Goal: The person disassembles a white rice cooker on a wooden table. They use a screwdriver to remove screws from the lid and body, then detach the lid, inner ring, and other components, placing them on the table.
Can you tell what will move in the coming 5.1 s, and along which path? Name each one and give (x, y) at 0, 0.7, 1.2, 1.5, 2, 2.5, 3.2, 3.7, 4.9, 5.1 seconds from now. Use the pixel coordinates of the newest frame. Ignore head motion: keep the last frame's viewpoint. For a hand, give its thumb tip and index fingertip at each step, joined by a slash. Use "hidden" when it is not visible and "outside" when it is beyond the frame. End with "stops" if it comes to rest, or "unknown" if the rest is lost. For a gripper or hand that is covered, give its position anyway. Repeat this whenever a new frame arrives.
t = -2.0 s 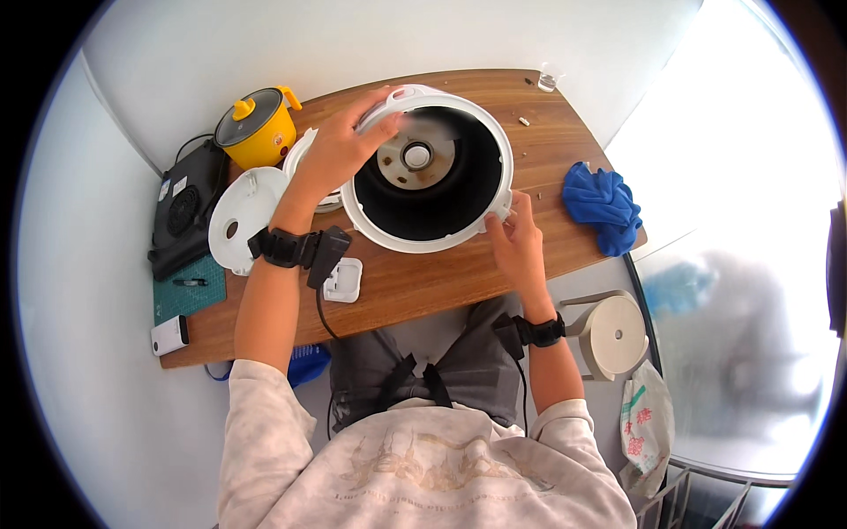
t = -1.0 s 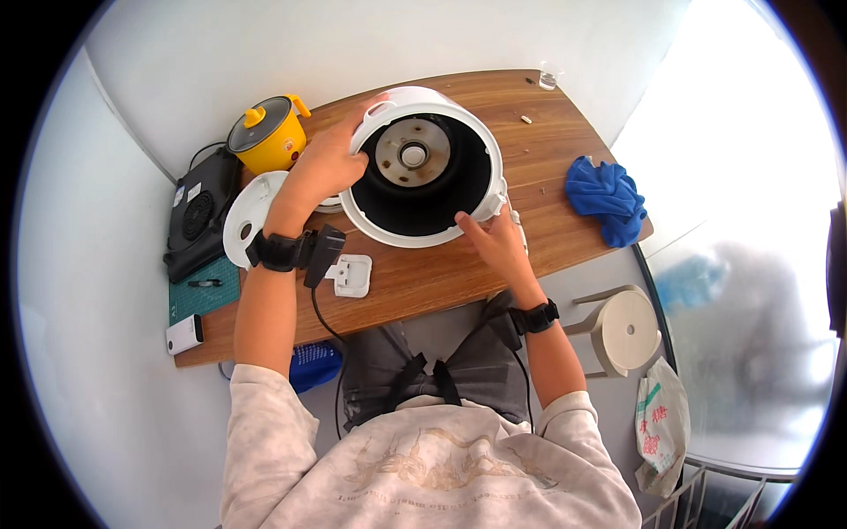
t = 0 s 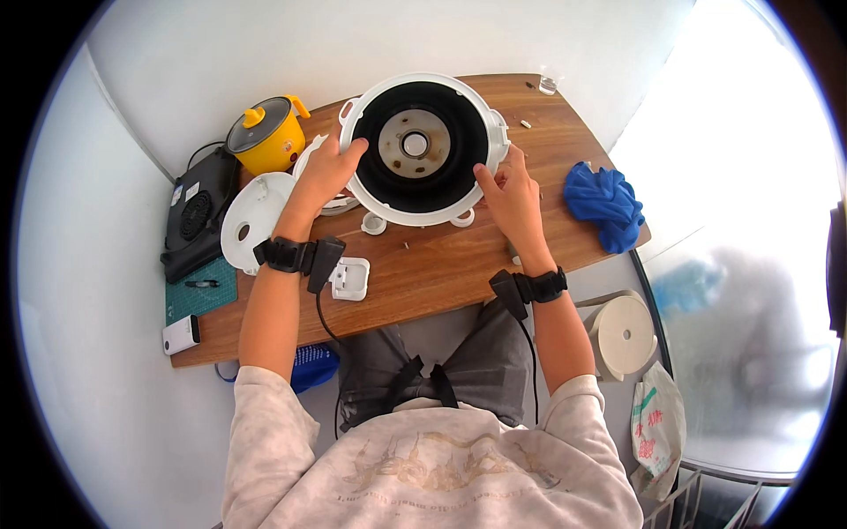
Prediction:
white rice cooker body: (421, 149) (418, 142) (440, 127) (437, 139) (436, 141) (435, 132) (434, 131) (432, 129) (432, 136) (428, 136)
left hand: (364, 141)/(350, 115) (381, 165)/(346, 144) (380, 152)/(369, 146) (384, 163)/(375, 147) (374, 155)/(360, 126) (395, 156)/(402, 122) (384, 158)/(391, 106) (393, 150)/(397, 120) (375, 140)/(404, 116) (381, 149)/(402, 129)
right hand: (475, 171)/(501, 147) (479, 150)/(503, 113) (491, 114)/(499, 85) (485, 112)/(491, 95) (478, 106)/(504, 98) (497, 98)/(501, 94) (471, 141)/(458, 127) (483, 132)/(475, 109) (502, 132)/(492, 92) (488, 151)/(477, 114)

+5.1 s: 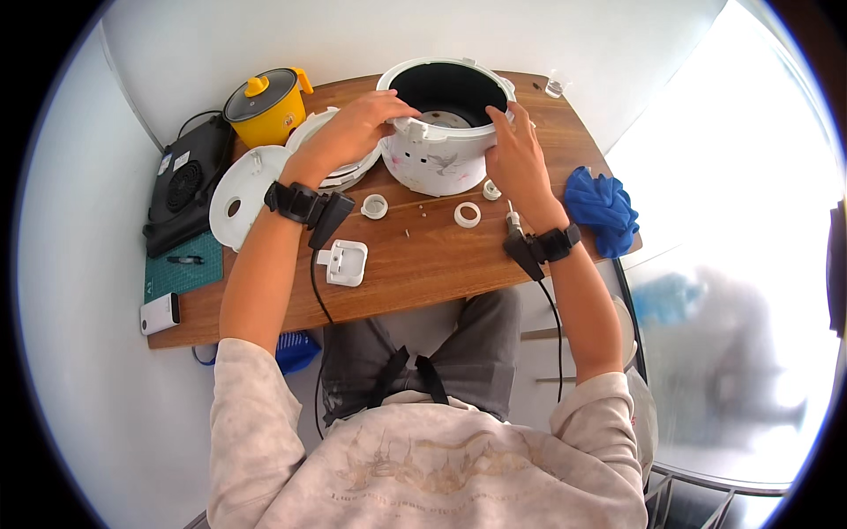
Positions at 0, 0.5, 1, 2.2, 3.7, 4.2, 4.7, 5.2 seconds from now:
white plastic hinge cover: (345, 262) (345, 262) (342, 267) (483, 161) (484, 153) (483, 156) (476, 156) (473, 155)
left hand: (393, 132)/(418, 115) (417, 143)/(442, 127) (441, 156)/(458, 137) (451, 175)/(438, 133) (449, 165)/(432, 133) (455, 169)/(444, 144) stops
right hand: (500, 148)/(494, 109) (445, 205)/(447, 176) (351, 287)/(348, 255) (451, 174)/(498, 150) (483, 159)/(486, 144) (484, 150)/(484, 147) (483, 151)/(483, 147) (500, 179)/(508, 167)

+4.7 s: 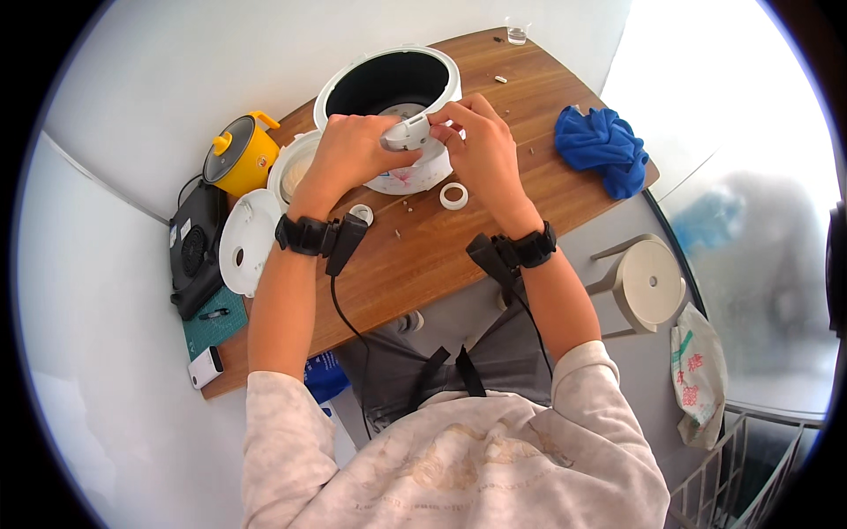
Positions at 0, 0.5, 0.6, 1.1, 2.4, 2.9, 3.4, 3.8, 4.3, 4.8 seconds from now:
small metal screw: (397, 234) (397, 234) (397, 234) hidden (423, 142) (423, 141) (425, 138) stops
left hand: (413, 155)/(401, 137) (416, 154)/(402, 132) (415, 155)/(402, 131) (422, 154)/(401, 133) (415, 156)/(402, 132) (419, 155)/(402, 134) (417, 152)/(405, 132) (418, 152)/(404, 132) (425, 151)/(405, 128) (432, 149)/(401, 126)
right hand: (435, 127)/(433, 123) (467, 149)/(471, 133) (452, 178)/(456, 167) (408, 237)/(409, 236) (428, 147)/(432, 143) (430, 142)/(436, 137) (429, 146)/(435, 137) (430, 143)/(439, 151) (438, 128)/(441, 152) (499, 188)/(510, 183)

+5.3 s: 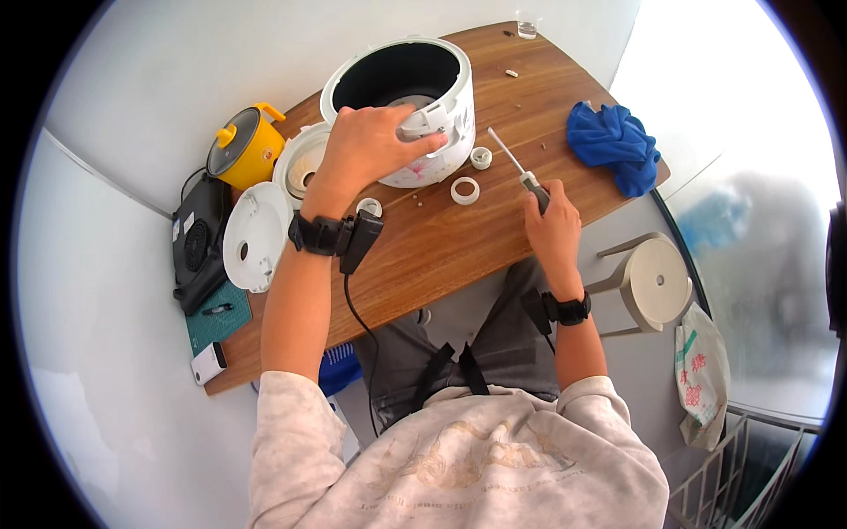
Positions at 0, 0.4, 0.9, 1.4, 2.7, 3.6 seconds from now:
gray and white screwdriver: (527, 180) (521, 194) (514, 196) (513, 196) (513, 196) (520, 189)
right hand: (527, 197)/(540, 192) (527, 214)/(535, 196) (520, 216)/(529, 196) (519, 218)/(528, 197) (520, 220)/(526, 192) (527, 209)/(535, 183)

